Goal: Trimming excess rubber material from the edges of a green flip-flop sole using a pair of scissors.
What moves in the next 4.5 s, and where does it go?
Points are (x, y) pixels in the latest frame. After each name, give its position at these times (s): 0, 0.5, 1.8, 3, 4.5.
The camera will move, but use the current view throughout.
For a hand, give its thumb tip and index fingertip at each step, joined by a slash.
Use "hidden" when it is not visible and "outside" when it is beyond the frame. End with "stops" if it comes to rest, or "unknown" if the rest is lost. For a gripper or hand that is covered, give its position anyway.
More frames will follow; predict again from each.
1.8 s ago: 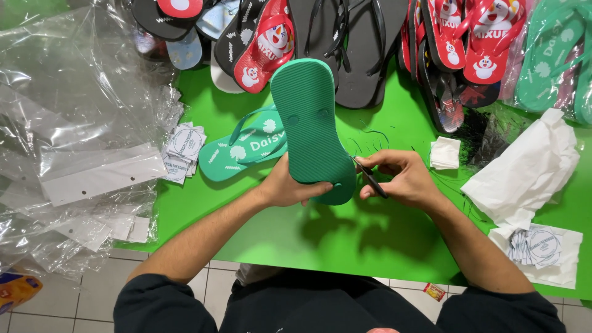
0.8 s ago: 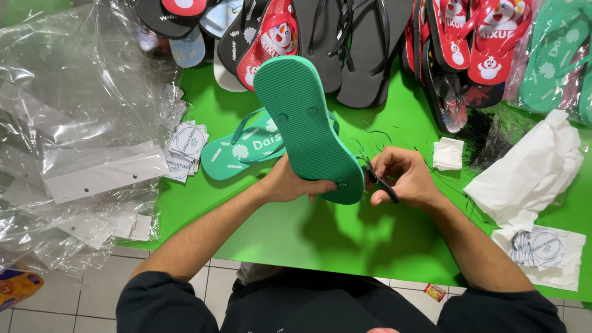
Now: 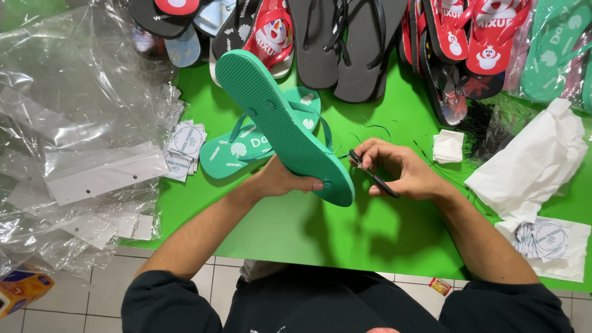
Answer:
green Daisy flip-flop: (285, 131) (285, 128) (301, 123) (302, 121) (315, 130)
left hand: (323, 186)/(318, 183) (325, 184)/(319, 180) (328, 171)/(320, 147) (329, 169)/(315, 159) (335, 175)/(324, 167)
right hand: (368, 193)/(365, 170) (369, 193)/(366, 159) (362, 179)/(366, 163) stops

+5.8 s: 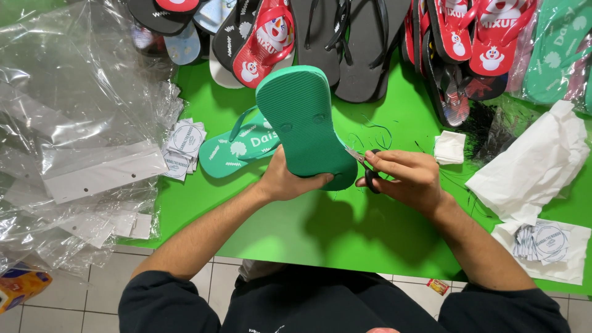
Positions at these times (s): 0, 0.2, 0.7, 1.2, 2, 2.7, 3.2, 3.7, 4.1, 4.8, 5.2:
green Daisy flip-flop: (305, 129) (302, 128) (309, 126) (308, 125) (303, 135) (305, 133) (304, 135) (308, 138) stops
black-handled scissors: (366, 167) (365, 164) (365, 162) (366, 166) (361, 175) (361, 176) (360, 179) (361, 180) (360, 179) (360, 182) (364, 182)
left hand: (330, 176)/(323, 147) (328, 174)/(320, 145) (328, 173)/(321, 153) (327, 173)/(319, 156) (334, 182)/(324, 143) (329, 183)/(321, 142) (327, 185)/(322, 146) (329, 190)/(325, 149) stops
right hand: (362, 175)/(362, 159) (365, 171)/(361, 156) (367, 172)/(366, 151) (363, 174)/(364, 155) (365, 181)/(362, 164) (365, 184)/(360, 168) (361, 186)/(360, 171) stops

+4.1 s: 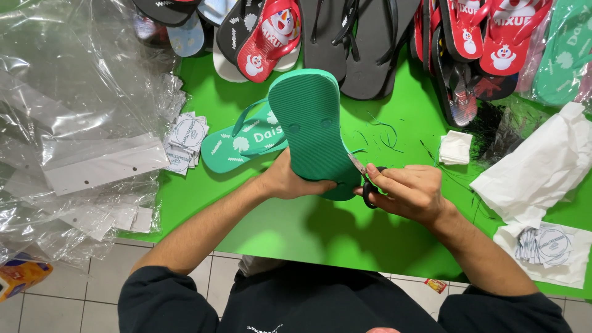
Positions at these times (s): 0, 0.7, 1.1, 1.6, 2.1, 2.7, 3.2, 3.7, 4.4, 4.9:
green Daisy flip-flop: (312, 134) (312, 139) (313, 136) (316, 133) (323, 130) (305, 146) (307, 142) (321, 114) (364, 148) (367, 201)
black-handled scissors: (365, 178) (365, 181) (369, 181) (373, 180) (370, 177) (376, 178) (376, 183) (398, 157) (407, 135) (385, 154)
left hand: (332, 187)/(329, 147) (334, 189)/(334, 151) (335, 189)/(334, 150) (335, 187)/(335, 149) (337, 186)/(336, 154) (336, 187)/(335, 164) (337, 187)/(337, 165) (345, 187)/(344, 173) (344, 172)/(334, 160) (341, 188)/(346, 197)
right hand: (368, 186)/(366, 171) (368, 187)/(367, 173) (366, 188)/(369, 170) (362, 193)/(369, 173) (362, 186)/(370, 169) (367, 189)/(375, 164) (365, 194)/(373, 170) (378, 170)/(389, 147) (400, 143)/(401, 131) (376, 176)/(379, 153)

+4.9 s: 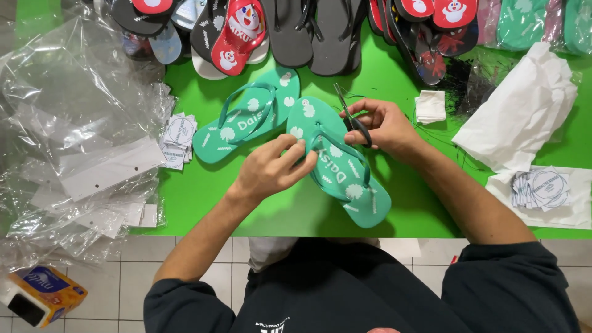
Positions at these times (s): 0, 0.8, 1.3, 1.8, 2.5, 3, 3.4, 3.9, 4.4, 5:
green Daisy flip-flop: (337, 161) (332, 156) (331, 155) (334, 153) (335, 146) (345, 135) (346, 127) (334, 137) (280, 98) (283, 92)
black-handled scissors: (352, 118) (353, 118) (354, 118) (356, 116) (356, 111) (372, 97) (380, 91) (375, 100) (362, 112) (356, 120)
left hand: (303, 147)/(310, 155) outside/(352, 317) (292, 304)/(338, 293) (258, 268)/(299, 268) (308, 252)/(335, 272) (313, 127)/(325, 142) (329, 112)/(326, 121) (318, 117)/(333, 119) (284, 125)/(287, 116) (303, 128)/(292, 102)
right hand: (346, 140)/(347, 119) (340, 137)/(345, 111) (339, 135)/(346, 111) (347, 135)/(353, 111) (348, 129)/(353, 107) (357, 111)/(366, 89) (362, 103)/(371, 86) (360, 112)/(369, 91) (344, 126)/(356, 100) (342, 134)/(351, 110)

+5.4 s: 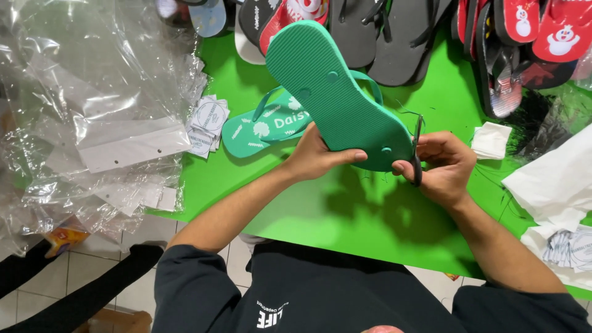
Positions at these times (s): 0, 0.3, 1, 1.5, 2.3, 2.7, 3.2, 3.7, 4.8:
green Daisy flip-flop: (339, 102) (340, 105) (334, 113) (354, 97) (341, 99) (347, 103) (346, 92) (341, 105) (331, 113)
black-handled scissors: (416, 154) (414, 161) (402, 176) (411, 168) (441, 137) (439, 132) (401, 166) (402, 174) (405, 185)
left hand: (362, 155)/(361, 126) (361, 150)/(369, 128) (370, 157)/(353, 107) (368, 151)/(365, 107) (372, 148)/(376, 138) (365, 156)/(368, 145) (359, 167)/(335, 155) (361, 161)/(327, 155) (336, 177)/(365, 101)
right hand: (399, 165)/(416, 140) (396, 170)/(412, 144) (388, 179)/(400, 162) (394, 177)/(412, 154) (416, 155)/(428, 129) (419, 144)/(429, 126) (387, 170)/(398, 153) (400, 174)/(397, 170) (407, 189)/(398, 183)

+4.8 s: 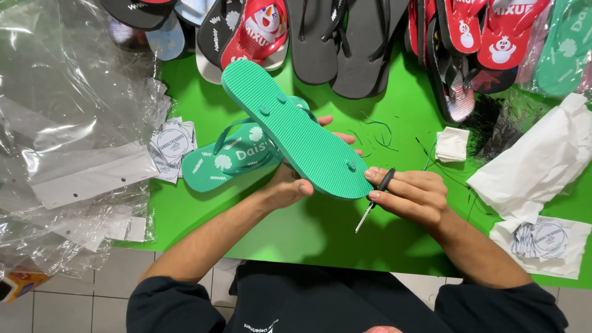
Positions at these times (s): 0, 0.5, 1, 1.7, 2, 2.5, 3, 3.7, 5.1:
green Daisy flip-flop: (297, 133) (287, 120) (288, 121) (299, 123) (306, 125) (313, 130) (319, 140) (319, 143) (326, 145)
black-handled scissors: (375, 199) (374, 182) (367, 185) (370, 183) (366, 191) (361, 198) (361, 200) (362, 199) (362, 204)
left hand: (306, 199)/(329, 119) (278, 186)/(323, 127) (252, 172)/(322, 128) (248, 154)/(332, 134) (257, 155)/(339, 139) (268, 153)/(343, 147) (283, 155)/(348, 149) (285, 151)/(346, 148) (292, 151)/(350, 150)
right hand: (377, 202)/(368, 197) (364, 186)/(370, 178) (367, 189)/(365, 177) (365, 185)/(378, 175) (369, 195)/(373, 188) (369, 201)/(368, 196) (363, 194)/(363, 197) (361, 191)/(367, 197) (361, 195)/(365, 203)

